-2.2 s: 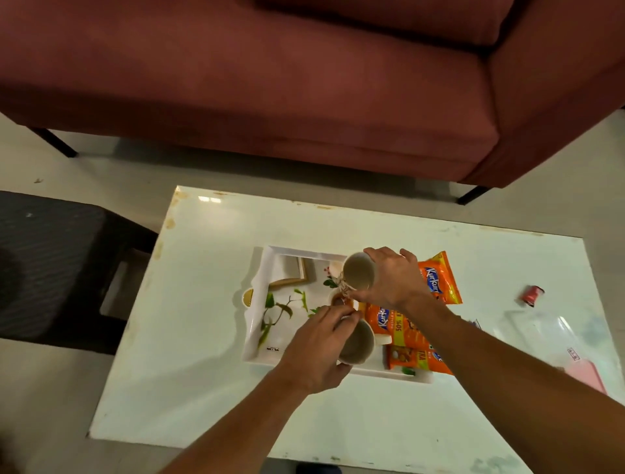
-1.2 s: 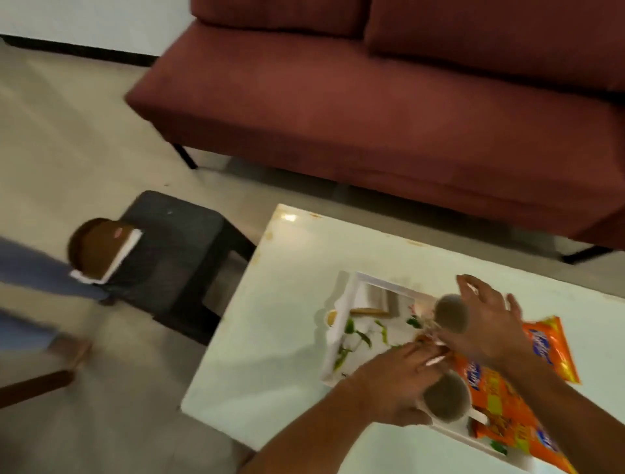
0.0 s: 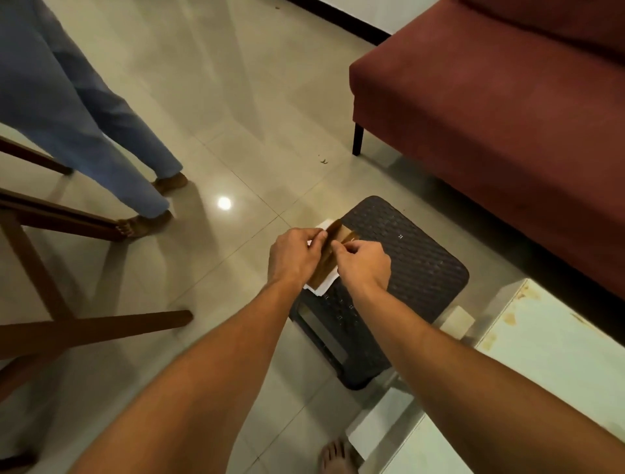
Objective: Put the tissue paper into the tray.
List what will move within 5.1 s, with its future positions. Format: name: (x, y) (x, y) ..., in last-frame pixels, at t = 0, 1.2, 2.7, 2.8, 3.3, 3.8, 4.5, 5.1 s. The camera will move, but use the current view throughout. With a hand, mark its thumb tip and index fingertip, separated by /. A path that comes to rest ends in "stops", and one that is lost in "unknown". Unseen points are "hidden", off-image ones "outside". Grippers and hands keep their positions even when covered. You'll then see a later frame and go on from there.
brown wooden napkin holder: (330, 250) outside outside outside stops
white tissue paper: (323, 281) (323, 281) (323, 281) (323, 281) (339, 250) (330, 254) (335, 253) (458, 304)
left hand: (323, 229)/(319, 228) outside outside outside (338, 253)/(326, 242) (316, 240)/(299, 234) (329, 248)/(318, 244) (460, 298)/(458, 294)
right hand: (336, 238)/(336, 249) outside outside outside (397, 308)/(394, 300) (341, 269)/(339, 276) (340, 255)/(340, 264) (457, 307)/(459, 306)

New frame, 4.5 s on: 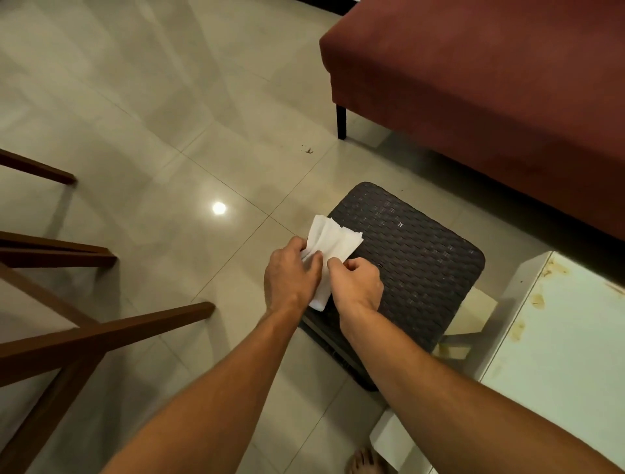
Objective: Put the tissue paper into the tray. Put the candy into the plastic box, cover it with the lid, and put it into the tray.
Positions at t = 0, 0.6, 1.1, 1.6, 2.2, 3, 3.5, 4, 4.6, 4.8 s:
white tissue paper: (328, 254) (489, 301) outside outside outside outside outside outside stops
left hand: (319, 250)/(307, 247) (480, 292)/(476, 287) outside outside outside outside outside outside outside outside
right hand: (333, 257)/(334, 267) (476, 303)/(478, 300) outside outside outside outside outside outside outside outside

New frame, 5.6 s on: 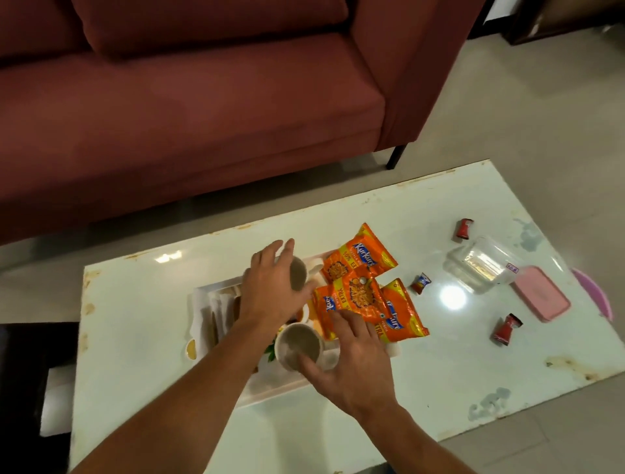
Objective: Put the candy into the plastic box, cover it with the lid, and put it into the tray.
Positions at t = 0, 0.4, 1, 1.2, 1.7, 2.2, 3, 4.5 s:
red wrapped candy: (507, 329) (507, 329) (507, 329) (507, 329) (507, 329) (507, 329) (481, 271) (473, 282)
blue wrapped candy: (420, 282) (420, 282) (420, 282) (420, 282) (420, 282) (428, 279) (443, 274) (466, 267)
left hand: (316, 278)/(290, 238) (439, 258)/(432, 250) (501, 253)/(461, 250) (496, 258)/(455, 255) (456, 273)/(452, 284) (437, 278)/(428, 267) (449, 276)/(433, 262) (460, 271)/(444, 267)
right hand: (297, 350)/(328, 311) (490, 291)/(500, 273) (497, 301)/(490, 284) (482, 299)/(473, 292) (473, 304)/(471, 295) (521, 313)/(531, 305) (488, 269)/(498, 257) (508, 271)/(517, 256)

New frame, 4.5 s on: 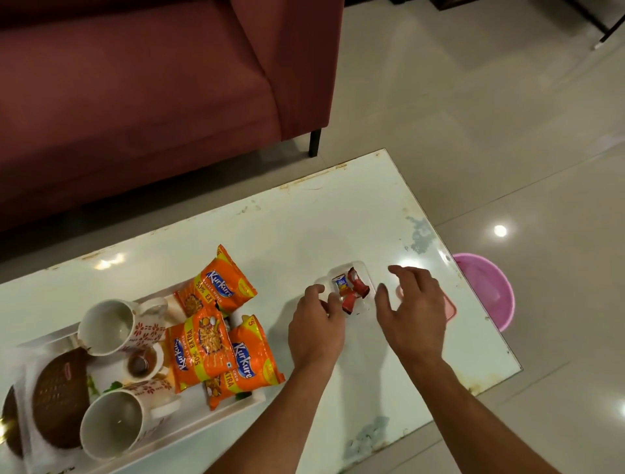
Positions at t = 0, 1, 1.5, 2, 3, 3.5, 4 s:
clear plastic box: (348, 286) (348, 293) (350, 288) (346, 286) (289, 316) stops
pink lid: (446, 307) (350, 289) (349, 283) (343, 281) (276, 319) stops
left hand: (332, 291)/(321, 285) (326, 288)/(328, 290) (334, 271)/(325, 264) (326, 270)/(320, 271) (267, 289)/(259, 290) (264, 292)/(262, 281) (265, 288)/(271, 277)
right hand: (383, 287)/(392, 269) (334, 309)/(367, 296) (333, 304)/(367, 293) (328, 305)/(359, 291) (318, 315)/(318, 304) stops

